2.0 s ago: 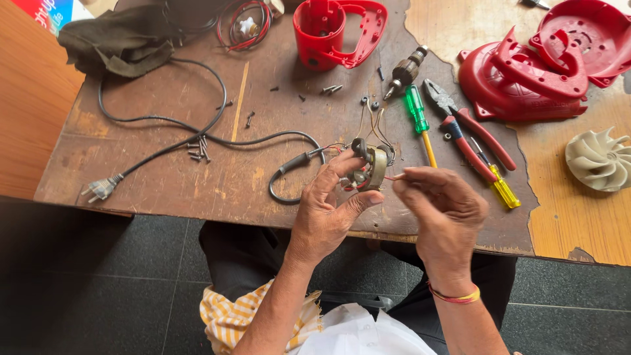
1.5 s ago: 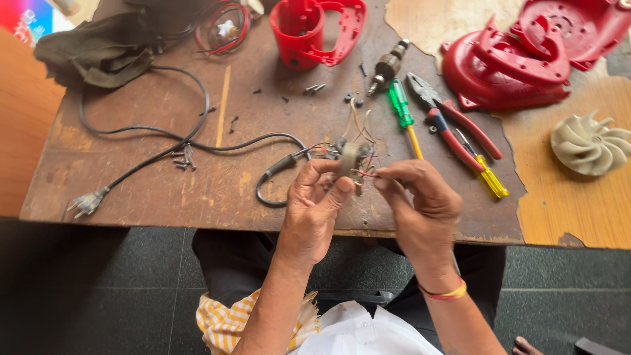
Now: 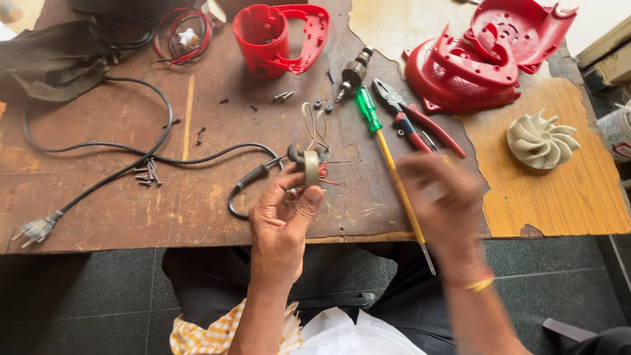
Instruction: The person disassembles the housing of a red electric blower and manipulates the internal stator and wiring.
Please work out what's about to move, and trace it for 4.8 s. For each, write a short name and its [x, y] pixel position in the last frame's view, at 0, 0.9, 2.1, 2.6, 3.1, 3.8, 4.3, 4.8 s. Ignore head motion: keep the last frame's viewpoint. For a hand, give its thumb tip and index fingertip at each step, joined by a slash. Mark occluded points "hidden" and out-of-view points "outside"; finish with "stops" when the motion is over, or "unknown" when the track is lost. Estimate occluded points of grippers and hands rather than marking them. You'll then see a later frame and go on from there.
metal motor stator with wires: [310, 170] [293, 176] [290, 183] [288, 183] [291, 184] [294, 186] stops
left hand: [319, 195]/[317, 181] [256, 177]/[293, 176] [279, 199]/[290, 184] [264, 183]/[283, 180] [263, 182]/[288, 183] [266, 186]/[293, 191] [263, 187]/[288, 187] [273, 222]/[268, 169]
right hand: [402, 163]/[404, 156] [333, 174]/[334, 161] [326, 191]/[323, 172] [318, 194]/[319, 182] [319, 198]/[317, 176] [336, 172]/[331, 154] [318, 184]/[319, 154] [317, 214]/[326, 196]

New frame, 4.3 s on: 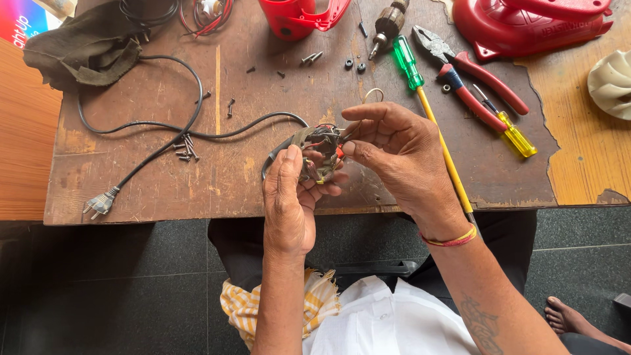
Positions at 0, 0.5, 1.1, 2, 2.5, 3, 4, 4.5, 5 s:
metal motor stator with wires: [318, 153] [316, 155] [330, 164] [341, 163] [334, 172] [339, 168] [348, 161] [343, 166] [345, 167]
left hand: [289, 153]/[315, 152] [298, 189]/[290, 133] [318, 206]/[308, 149] [340, 195]/[338, 139] [326, 197]/[334, 152] [400, 151]/[409, 127] [342, 139]/[333, 91] [338, 138]/[338, 118] [340, 140]/[340, 128]
right hand: [345, 148]/[346, 114] [346, 180]/[354, 160] [378, 177]/[378, 147] [372, 162]/[383, 131] [360, 168]/[370, 133] [319, 163]/[320, 152] [361, 143]/[360, 128] [368, 150]/[368, 144] [361, 153]/[368, 148]

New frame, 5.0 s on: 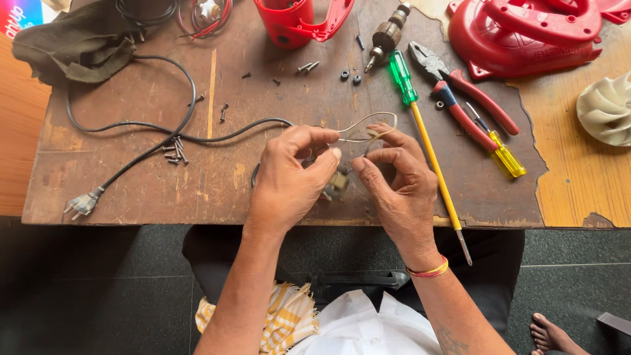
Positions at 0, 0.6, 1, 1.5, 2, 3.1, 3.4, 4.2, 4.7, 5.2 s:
metal motor stator with wires: [336, 179] [332, 158] [337, 169] [328, 164] [330, 167] [348, 169] [347, 170] [346, 171] [349, 162] [346, 161]
left hand: [332, 152]/[333, 140] [295, 127]/[293, 128] [287, 135]/[294, 139] [291, 139]/[292, 144] [269, 135]/[260, 124] [354, 127]/[360, 80] [353, 126]/[357, 78] [353, 120]/[357, 93] [352, 107]/[354, 102] [360, 164]/[349, 121]
right hand: [354, 166]/[361, 162] [376, 144]/[373, 139] [376, 142]/[379, 144] [371, 146]/[378, 120] [358, 136]/[373, 119] [360, 136]/[378, 125] [362, 138]/[377, 128] [373, 125]/[381, 111] [359, 135]/[370, 109] [370, 143]/[379, 120]

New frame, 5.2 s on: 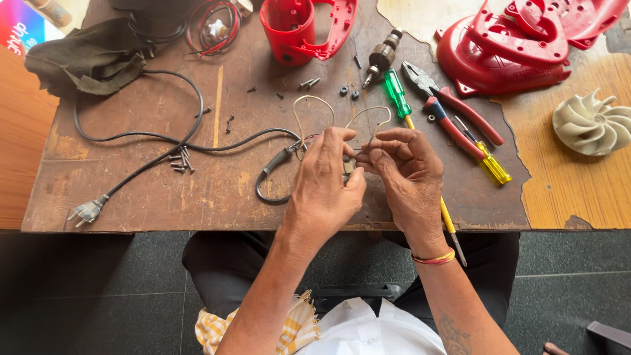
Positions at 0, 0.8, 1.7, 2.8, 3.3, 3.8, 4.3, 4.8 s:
metal motor stator with wires: [349, 168] [346, 171] [338, 172] [350, 170] [329, 153] [330, 150] [343, 173] [350, 169]
left hand: [361, 171]/[352, 131] [360, 167]/[351, 141] [362, 158]/[360, 147] [364, 166]/[357, 160] [355, 168]/[358, 159] [360, 166]/[355, 161] [361, 169]/[353, 165] [356, 176]/[356, 171]
right hand: [371, 151]/[378, 130] [378, 150]/[387, 131] [378, 149]/[377, 136] [369, 157]/[371, 143] [371, 159]/[370, 147] [372, 154]/[371, 140] [371, 160]/[367, 147] [370, 166]/[367, 153]

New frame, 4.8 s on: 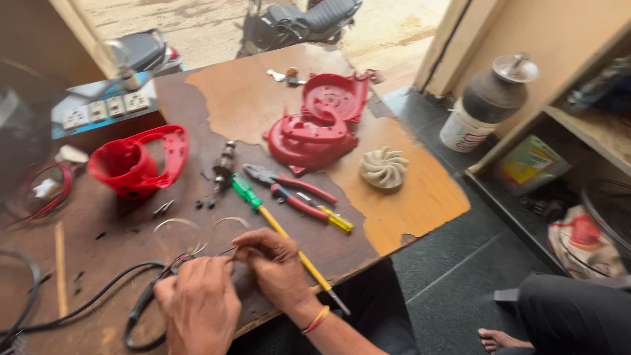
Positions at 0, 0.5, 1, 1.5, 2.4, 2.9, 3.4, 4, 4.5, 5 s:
metal motor stator with wires: [230, 257] [235, 251] [187, 254] hidden hidden [208, 270] [201, 242] [198, 244] [209, 263] [210, 265]
left hand: [237, 261]/[236, 256] [239, 256]/[233, 244] [234, 249]/[232, 248] [241, 245]/[235, 245] [227, 249]/[225, 241] [228, 254]/[220, 251] [225, 249]/[222, 241] [229, 252]/[224, 248] [229, 252]/[226, 254] [227, 261]/[205, 236]
right hand: [248, 247]/[240, 238] [255, 232]/[254, 221] [246, 241]/[248, 223] [245, 242]/[260, 203] [236, 237]/[231, 225] [229, 239]/[227, 229] [229, 243]/[230, 232] [231, 244]/[231, 233] [231, 243]/[231, 226] [239, 235]/[247, 219]

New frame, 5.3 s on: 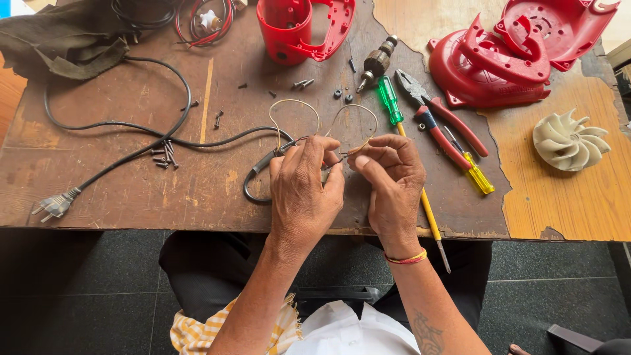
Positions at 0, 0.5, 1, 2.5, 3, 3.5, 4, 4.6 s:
red-handled pliers: [429, 106] [429, 106] [429, 106] [433, 108] [440, 90] [384, 220] [380, 210] [383, 215]
left hand: [337, 167]/[333, 143] [339, 162]/[337, 147] [332, 156]/[331, 128] [338, 160]/[339, 146] [336, 159]/[333, 149] [340, 162]/[340, 153] [341, 165]/[344, 158] [341, 163]/[340, 158]
right hand: [360, 158]/[374, 140] [354, 156]/[365, 142] [358, 153]/[363, 141] [444, 149]/[461, 132] [453, 113]/[455, 112] [381, 260]/[376, 239] [372, 252]/[371, 232] [386, 253]/[374, 232]

